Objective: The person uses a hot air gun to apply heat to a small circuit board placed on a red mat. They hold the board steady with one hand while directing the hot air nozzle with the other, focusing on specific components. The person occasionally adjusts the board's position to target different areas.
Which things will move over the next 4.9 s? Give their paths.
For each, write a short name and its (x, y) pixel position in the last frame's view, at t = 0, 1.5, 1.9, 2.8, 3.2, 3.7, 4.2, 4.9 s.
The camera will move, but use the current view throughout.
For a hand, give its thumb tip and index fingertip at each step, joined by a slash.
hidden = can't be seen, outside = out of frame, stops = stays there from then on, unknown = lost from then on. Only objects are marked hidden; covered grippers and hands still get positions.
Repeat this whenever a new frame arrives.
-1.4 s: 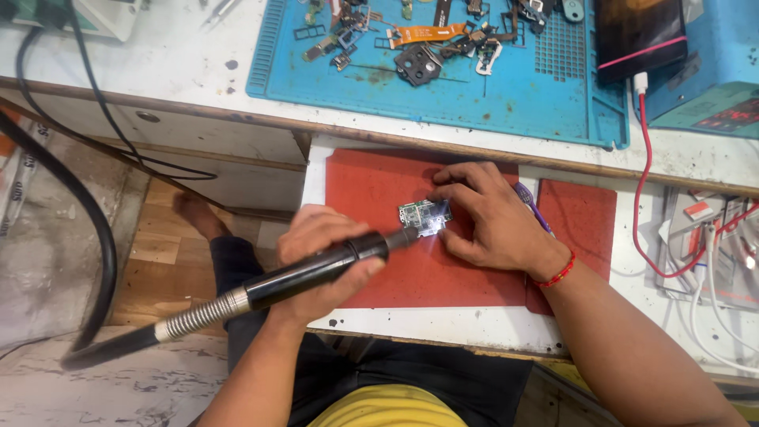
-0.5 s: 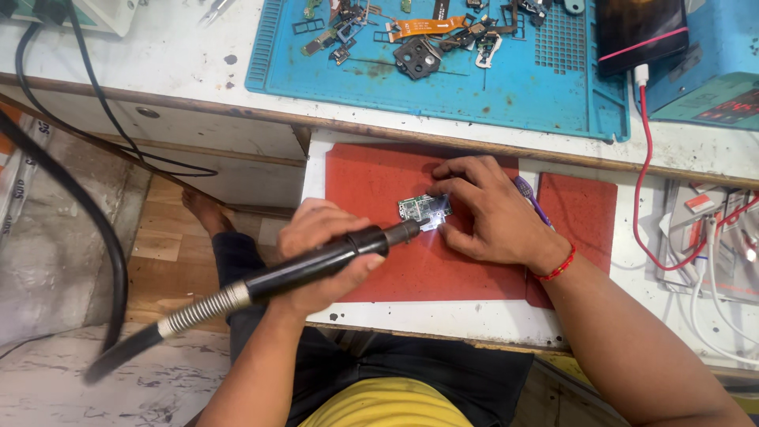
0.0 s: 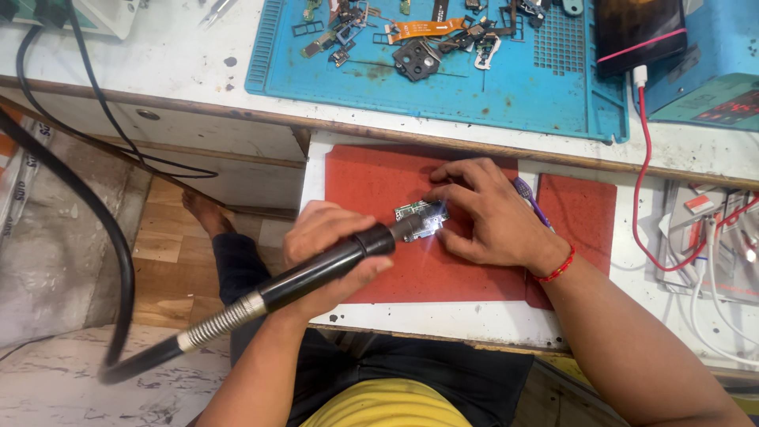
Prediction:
black hot air gun: (326, 266) (326, 258) (317, 256) (315, 265) (311, 260) (307, 260) (314, 266) (319, 268)
left hand: (389, 265)/(371, 224) (392, 268)/(378, 223) (383, 250)/(366, 215) (378, 257)/(369, 233) (372, 253)/(363, 228) (375, 256)/(363, 228) (383, 273)/(372, 240) (388, 272)/(377, 239)

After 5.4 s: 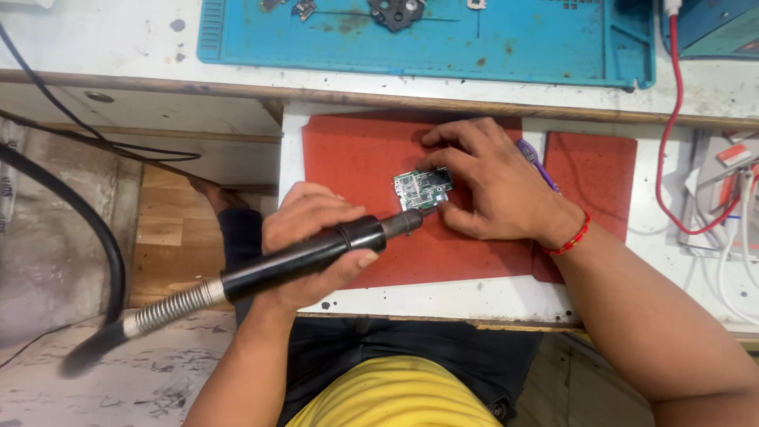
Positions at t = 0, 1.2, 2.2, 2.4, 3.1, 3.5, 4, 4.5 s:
black hot air gun: (305, 259) (297, 257) (288, 238) (296, 239) (294, 241) (306, 249) (289, 259) (276, 240)
small green circuit board: (423, 189) (422, 190) (415, 198) (414, 201) (405, 195) (406, 194) (413, 196) (417, 189)
left hand: (377, 257)/(363, 217) (368, 257)/(354, 217) (353, 217)/(330, 190) (368, 234)/(355, 204) (362, 223)/(347, 204) (376, 241)/(359, 206) (354, 227)/(330, 202) (340, 206)/(322, 186)
right hand: (447, 207)/(427, 164) (448, 208)/(424, 166) (448, 205)/(433, 172) (444, 207)/(430, 175) (435, 205)/(433, 171) (437, 204)/(436, 170) (444, 202)/(442, 172) (441, 205)/(423, 163)

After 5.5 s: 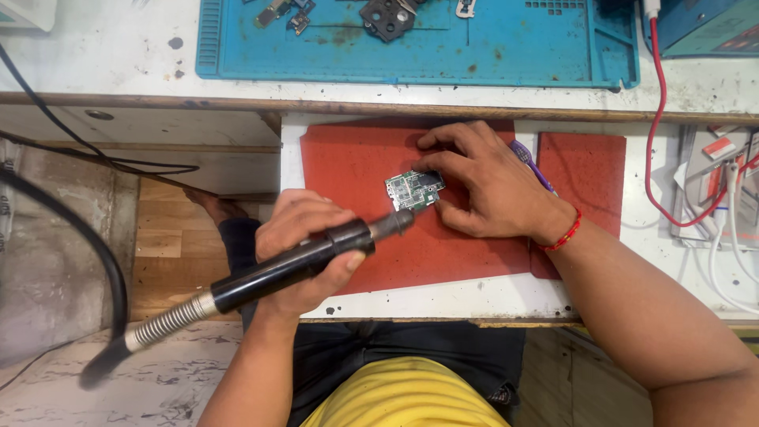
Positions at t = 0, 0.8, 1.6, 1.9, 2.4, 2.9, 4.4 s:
black hot air gun: (294, 266) (285, 252) (323, 275) (340, 248) outside outside (66, 61)
small green circuit board: (414, 190) (413, 195) (417, 192) (419, 191) (419, 191) (419, 191) (429, 213)
purple toothbrush: (540, 176) (540, 176) (540, 176) (540, 176) (540, 176) (540, 176) (454, 250)
left hand: (364, 254)/(351, 222) (349, 226)/(327, 199) (394, 267)/(365, 217) (283, 286)/(295, 250) outside (0, 34)/(63, 30) (424, 249)/(395, 191)
right hand: (445, 205)/(423, 166) (442, 207)/(421, 170) (409, 266)/(390, 202) (425, 225)/(413, 192) (423, 228)/(437, 167) (425, 228)/(439, 168) (474, 263)/(450, 231)

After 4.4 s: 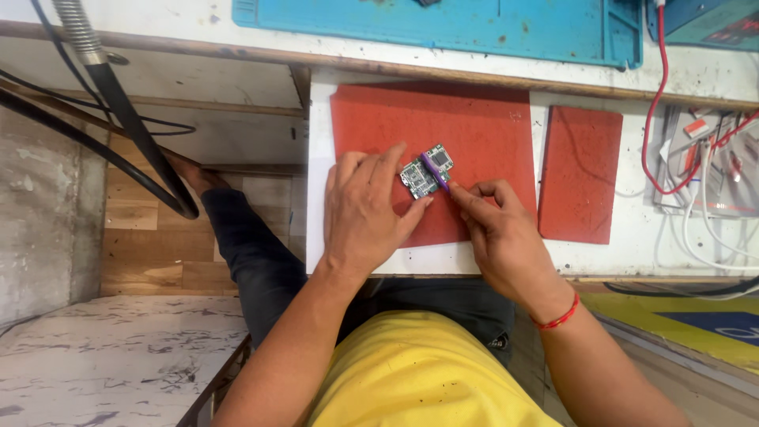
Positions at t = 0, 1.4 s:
right hand: (472, 214)/(450, 184) (467, 207)/(444, 162)

